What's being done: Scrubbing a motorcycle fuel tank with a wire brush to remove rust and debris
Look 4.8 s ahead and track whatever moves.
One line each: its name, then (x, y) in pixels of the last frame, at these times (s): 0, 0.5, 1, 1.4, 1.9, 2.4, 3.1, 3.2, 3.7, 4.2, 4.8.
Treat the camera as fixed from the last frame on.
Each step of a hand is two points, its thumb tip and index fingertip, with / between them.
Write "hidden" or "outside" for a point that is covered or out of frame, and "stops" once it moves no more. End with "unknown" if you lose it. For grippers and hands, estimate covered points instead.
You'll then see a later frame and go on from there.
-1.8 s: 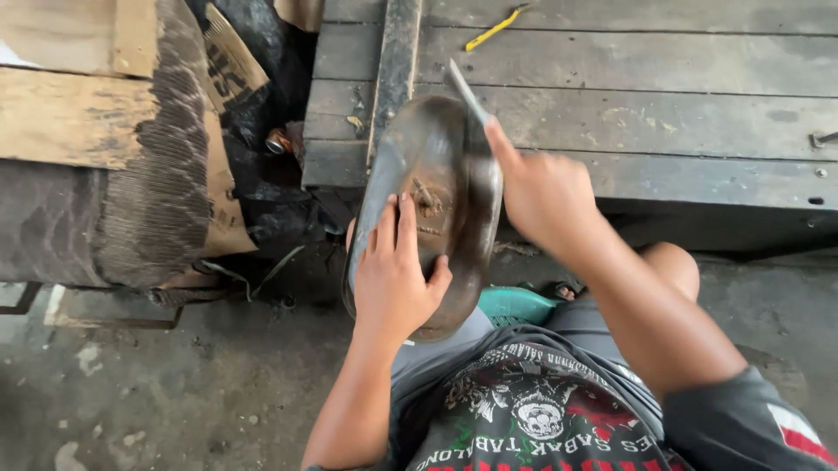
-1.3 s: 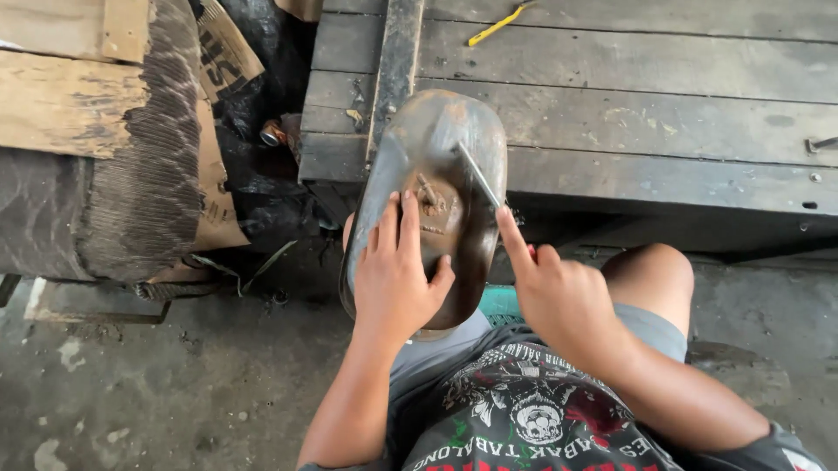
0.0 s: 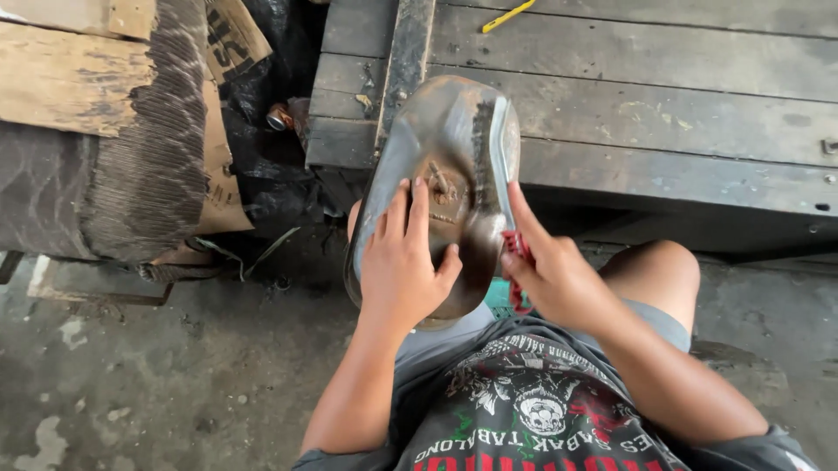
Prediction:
wire brush with red handle: (504, 203) (506, 215) (503, 187) (496, 198) (494, 204) (492, 194) (496, 223) (493, 207) (486, 231) (434, 230) (441, 247)
left hand: (450, 250)/(421, 182) (450, 248)/(421, 182) (451, 246)/(423, 182) (451, 247)/(423, 181) (452, 245)/(424, 179) (453, 248)/(425, 182) (455, 250)/(424, 180) (453, 250)/(423, 181) (460, 261)/(417, 178) (445, 279)/(392, 220) (437, 278)/(392, 232)
right hand: (509, 265)/(510, 186) (505, 281)/(508, 204) (497, 249)/(505, 174) (496, 257)/(505, 180) (499, 260)/(502, 193) (503, 251)/(499, 183) (510, 272)/(501, 221) (506, 251)/(498, 203) (502, 270)/(488, 234) (479, 252)/(436, 237) (500, 282)/(437, 253)

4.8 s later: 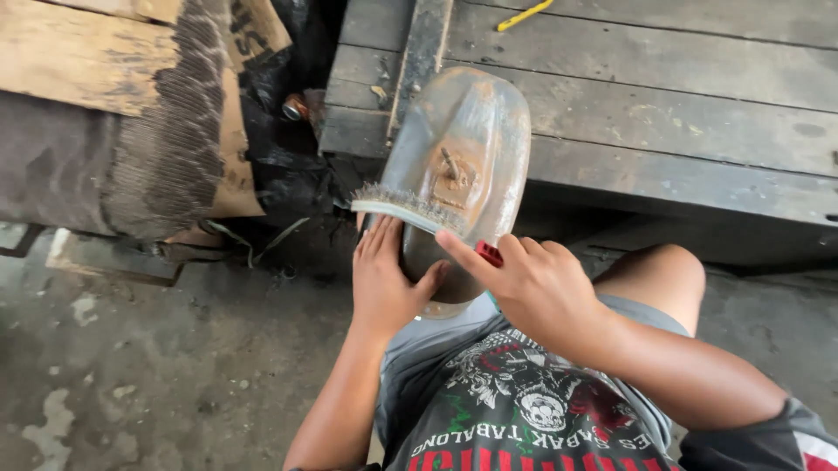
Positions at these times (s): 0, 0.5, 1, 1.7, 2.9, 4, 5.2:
wire brush with red handle: (448, 232) (479, 257) (488, 268) (485, 265) (505, 240) (497, 230) (464, 238)
right hand: (504, 269)/(444, 237) (520, 283)/(475, 259) (541, 309)/(489, 273) (535, 300)/(485, 270) (574, 286)/(511, 241) (564, 273)/(504, 232) (524, 284)/(466, 242)

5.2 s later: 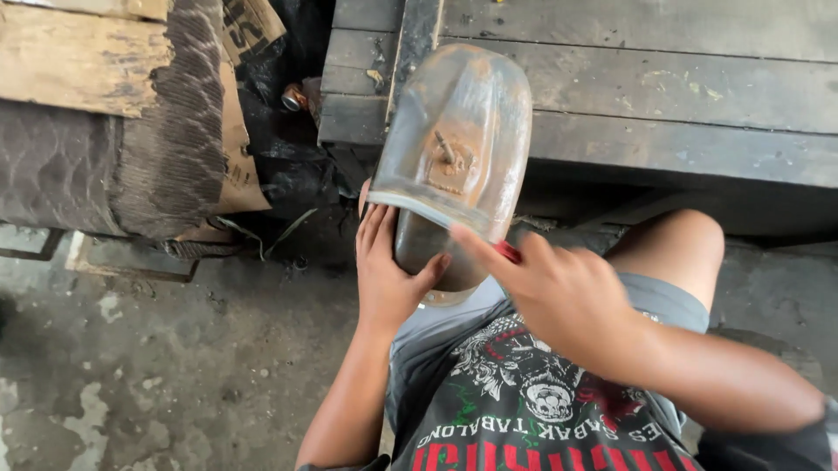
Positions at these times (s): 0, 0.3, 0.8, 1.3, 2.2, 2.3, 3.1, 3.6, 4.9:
wire brush with red handle: (461, 226) (489, 241) (530, 235) (473, 225) (508, 223) (459, 201) (433, 201) (468, 197) (470, 221)
right hand: (525, 273)/(463, 232) (562, 291)/(496, 244) (595, 284)/(542, 239) (547, 271)/(481, 227) (576, 264)/(513, 228) (534, 235)/(463, 210) (492, 237)/(436, 207) (533, 235)/(470, 196) (519, 254)/(472, 226)

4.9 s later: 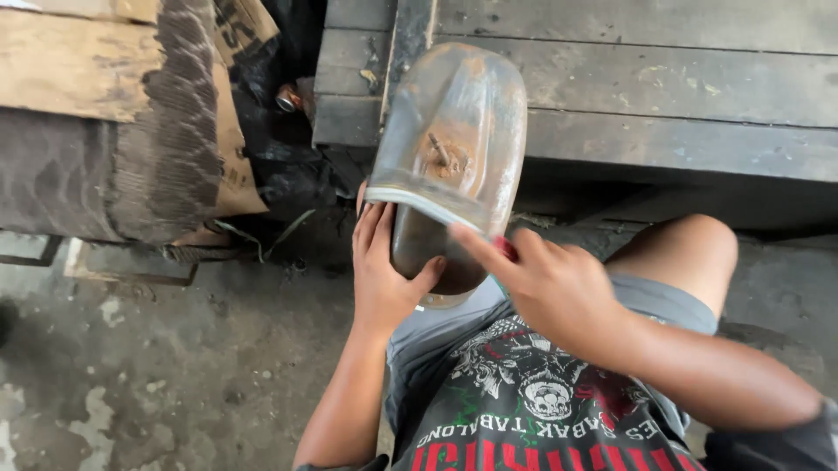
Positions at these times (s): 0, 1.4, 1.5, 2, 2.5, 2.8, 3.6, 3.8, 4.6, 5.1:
wire brush with red handle: (460, 224) (455, 213) (433, 204) (488, 240) (519, 254) (475, 231) (509, 176) (502, 186) (460, 124) (474, 148)
right hand: (510, 256)/(461, 229) (522, 242)/(458, 218) (500, 236)/(434, 211) (554, 274)/(496, 245) (575, 295)/(529, 258) (537, 255)/(479, 234) (510, 241)/(518, 171) (506, 248)/(510, 177) (488, 176)/(459, 106) (507, 194)/(475, 128)

